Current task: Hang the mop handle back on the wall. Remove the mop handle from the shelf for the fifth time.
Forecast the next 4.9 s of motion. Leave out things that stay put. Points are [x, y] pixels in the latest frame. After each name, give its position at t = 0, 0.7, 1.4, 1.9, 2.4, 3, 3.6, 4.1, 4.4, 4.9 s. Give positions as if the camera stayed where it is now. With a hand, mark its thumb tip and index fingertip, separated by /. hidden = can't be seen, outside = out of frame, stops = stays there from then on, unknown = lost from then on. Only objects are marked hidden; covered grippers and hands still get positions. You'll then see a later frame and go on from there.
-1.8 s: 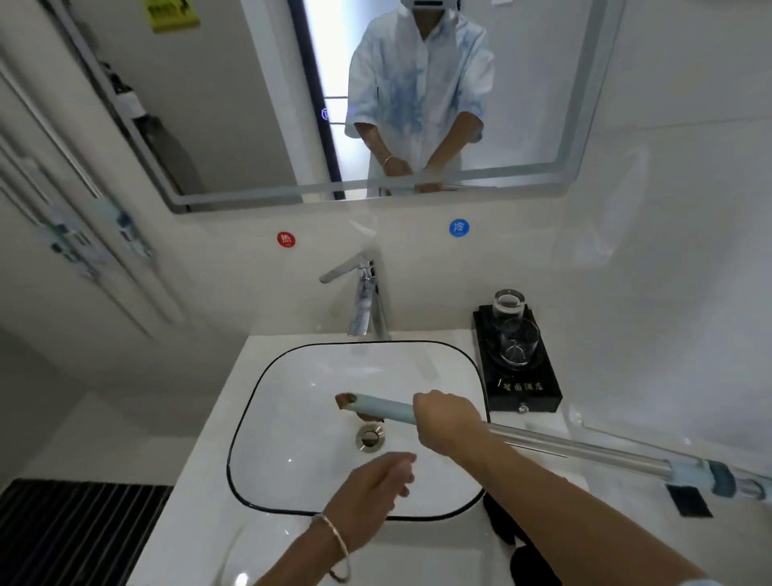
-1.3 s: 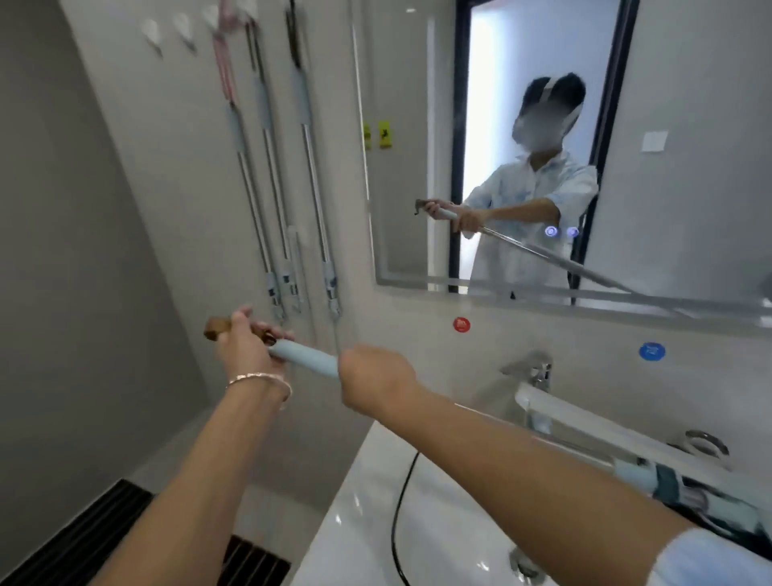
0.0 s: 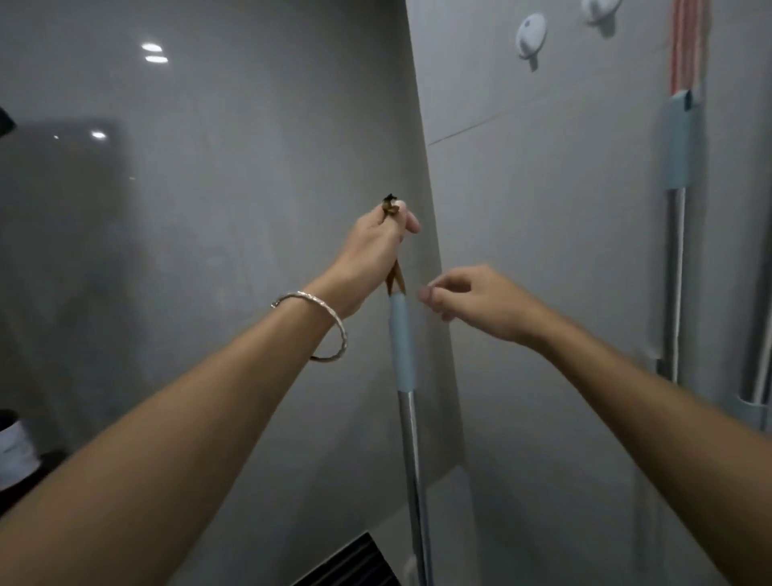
metal mop handle with light blue grip and brown loop: [414, 477] [430, 361] [559, 316] [583, 278] [577, 228] [604, 195] [582, 218] [593, 271] [593, 271] hidden
left hand: [398, 201]/[414, 230] [411, 173]/[420, 191] [540, 179]/[542, 190] [589, 86]/[582, 100] [565, 24]/[555, 56] outside [539, 101]/[527, 102] [558, 180]/[584, 171] [659, 222]/[690, 184] unknown
right hand: [409, 292]/[419, 302] [413, 222]/[413, 228] [550, 131]/[543, 138] [582, 130]/[576, 135] [598, 13]/[594, 37] outside [566, 47]/[567, 35] [592, 177]/[616, 174] [737, 230]/outside unknown

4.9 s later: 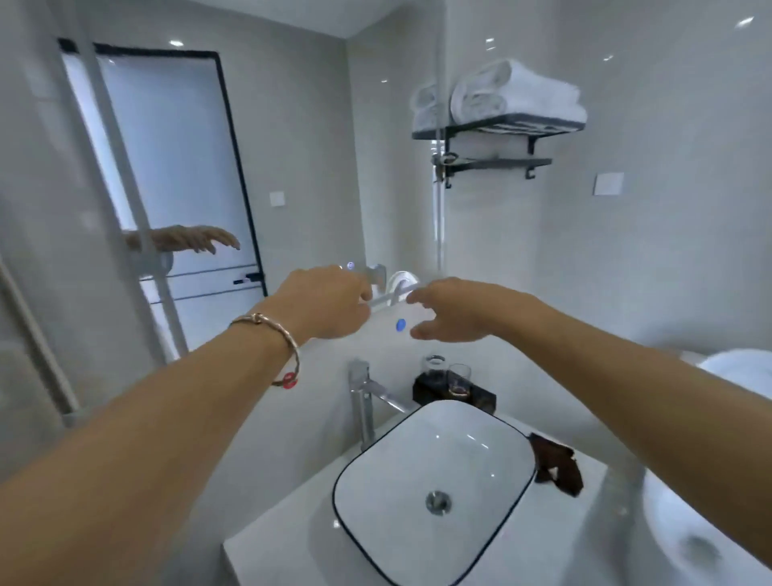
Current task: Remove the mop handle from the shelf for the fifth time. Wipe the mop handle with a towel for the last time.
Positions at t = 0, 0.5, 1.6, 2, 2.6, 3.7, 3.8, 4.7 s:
metal mop handle with light blue grip and brown loop: [482, 161] [482, 161] [482, 161] [494, 160] [513, 156] [532, 251] [531, 279] [514, 370]
dark brown towel: [556, 464] [556, 464] [556, 464] [556, 464] [556, 464] [556, 464] [556, 464] [562, 430]
left hand: [368, 297]/[374, 289] [489, 302]/[488, 311] [475, 190]/[476, 179] [458, 169]/[457, 155] [470, 163]/[470, 161] [485, 276]/[487, 276] [486, 307]/[488, 307] [470, 417]/[474, 416]
right hand: [409, 326]/[403, 293] [527, 326]/[515, 309] [487, 213]/[481, 210] [495, 216]/[488, 217] [507, 225]/[498, 226] [509, 337]/[508, 342] [516, 373]/[517, 378] [548, 421]/[527, 400]

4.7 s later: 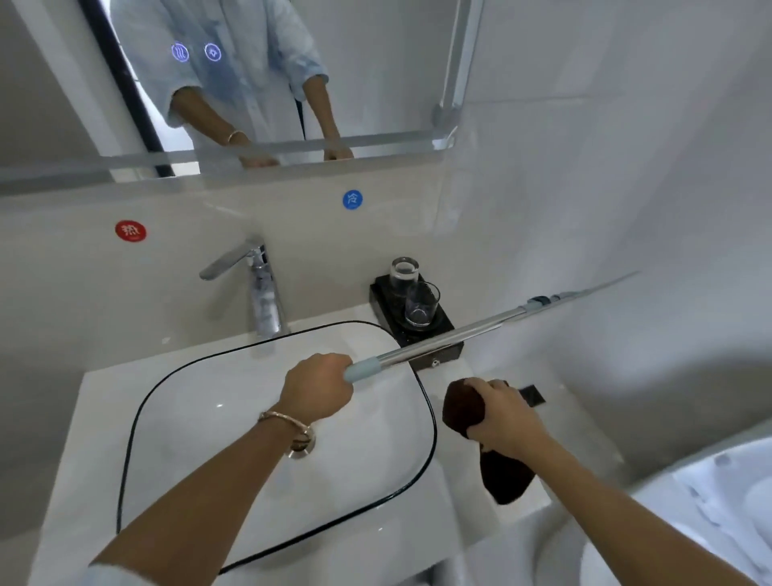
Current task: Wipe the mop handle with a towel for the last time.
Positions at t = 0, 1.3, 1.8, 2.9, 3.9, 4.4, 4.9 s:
metal mop handle with light blue grip and brown loop: [456, 336] [338, 449] [302, 466] [316, 461] [317, 425] [319, 421] [325, 417]
dark brown towel: [489, 445] [224, 521] [156, 530] [187, 522] [205, 486] [206, 483] [212, 482]
left hand: [340, 378]/[347, 380] [171, 533]/[170, 532] [131, 547]/[129, 491] [221, 512]/[206, 466] [216, 485]/[218, 444] [212, 484]/[222, 444] [225, 483]/[211, 430]
right hand: [467, 429]/[462, 381] [189, 519]/[204, 447] [111, 546]/[135, 467] [344, 495]/[347, 463] [363, 378]/[348, 381] [444, 286]/[439, 288] [212, 499]/[203, 419]

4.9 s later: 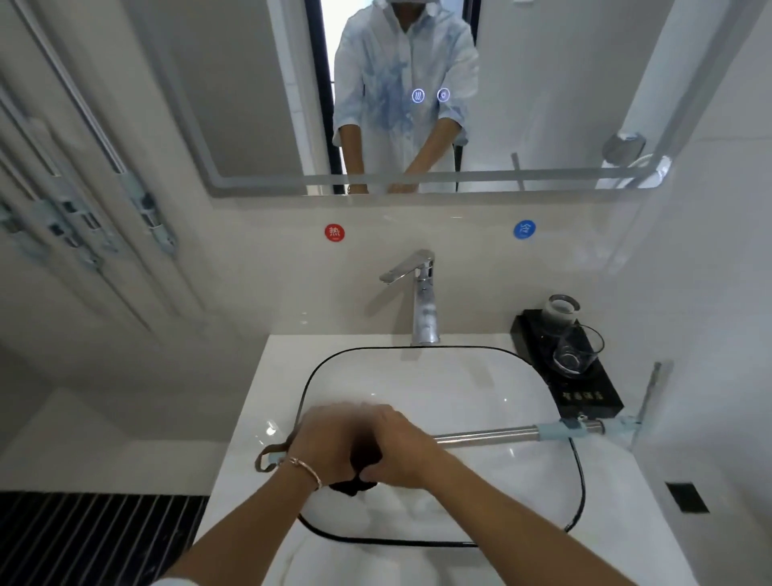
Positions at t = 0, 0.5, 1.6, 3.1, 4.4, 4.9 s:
metal mop handle with light blue grip and brown loop: [470, 437] [457, 442] [425, 450] [447, 456] [477, 457] [481, 466]
dark brown towel: [359, 459] [323, 456] [501, 443] [616, 461] [393, 469] [403, 473]
left hand: [369, 465]/[363, 414] [305, 490]/[297, 412] [281, 489]/[279, 468] [305, 466]/[306, 465] [310, 492]/[317, 470] [336, 475]/[324, 491]
right hand: [363, 475]/[363, 403] [348, 472]/[346, 423] [489, 471]/[487, 426] [600, 456]/[589, 413] [372, 487]/[364, 430] [371, 501]/[373, 454]

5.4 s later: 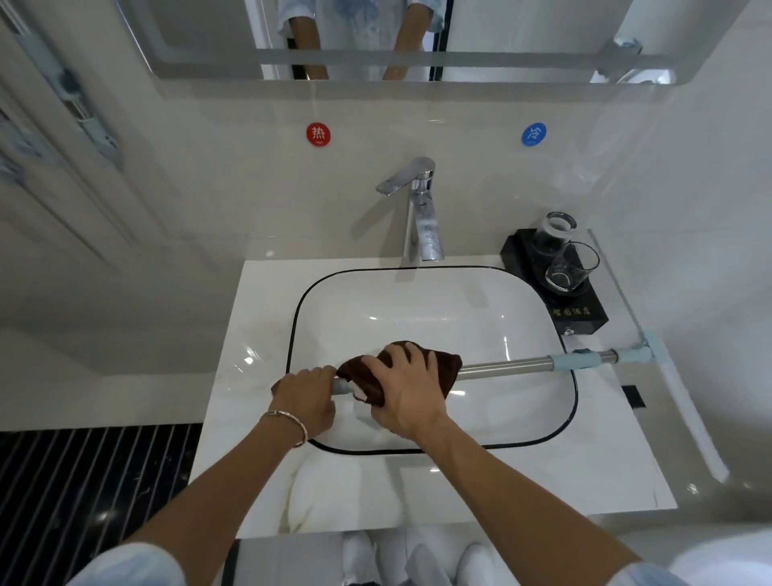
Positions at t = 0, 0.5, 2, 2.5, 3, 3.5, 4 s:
metal mop handle with light blue grip and brown loop: [480, 370] [459, 384] [491, 382] [453, 383] [484, 387] [443, 371] [413, 394]
dark brown towel: [398, 377] [583, 378] [421, 391] [560, 390] [564, 390] [583, 351] [558, 400]
left hand: [327, 396]/[330, 371] [324, 388]/[326, 385] [332, 392]/[333, 366] [368, 393]/[360, 364] [472, 397]/[452, 391] [416, 376]/[403, 378] [401, 394]/[388, 385]
right hand: [374, 413]/[368, 368] [554, 372]/[551, 341] [406, 423]/[394, 380] [533, 388]/[531, 365] [545, 398]/[538, 369] [570, 345]/[560, 312] [535, 385]/[521, 364]

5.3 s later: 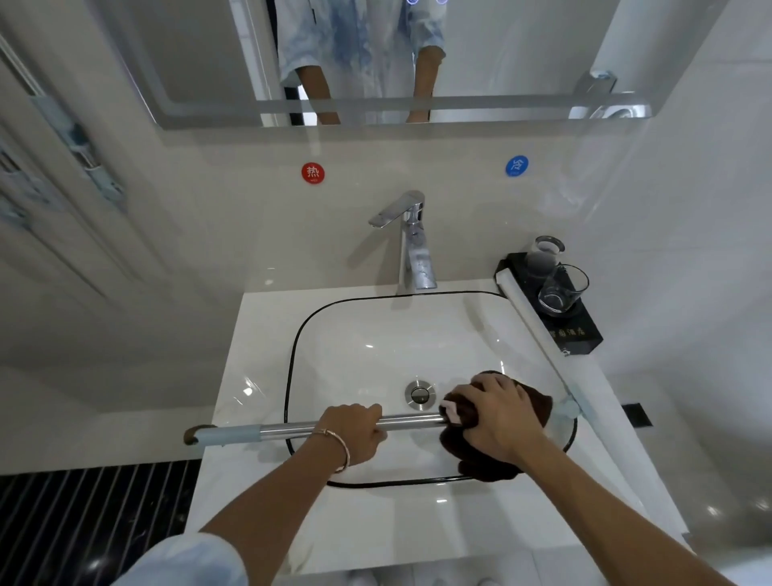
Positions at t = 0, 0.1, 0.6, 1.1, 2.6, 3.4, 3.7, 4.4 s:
metal mop handle with light blue grip and brown loop: [392, 423] [391, 420] [409, 419] [410, 415] [421, 420] [428, 422] [427, 418] [428, 413]
dark brown towel: [492, 425] [475, 425] [474, 423] [472, 428] [486, 433] [528, 426] [437, 429] [505, 416]
left hand: [384, 424]/[371, 415] [385, 423]/[373, 416] [410, 430]/[400, 409] [280, 430]/[267, 430] [303, 438]/[301, 422] [310, 434]/[297, 422] [309, 425]/[299, 410] [328, 426]/[329, 367]
right hand: [462, 422]/[450, 393] [447, 422]/[435, 392] [450, 428]/[435, 393] [451, 417]/[441, 406] [455, 417]/[448, 394] [495, 415]/[483, 390] [408, 422]/[400, 397] [480, 432]/[473, 399]

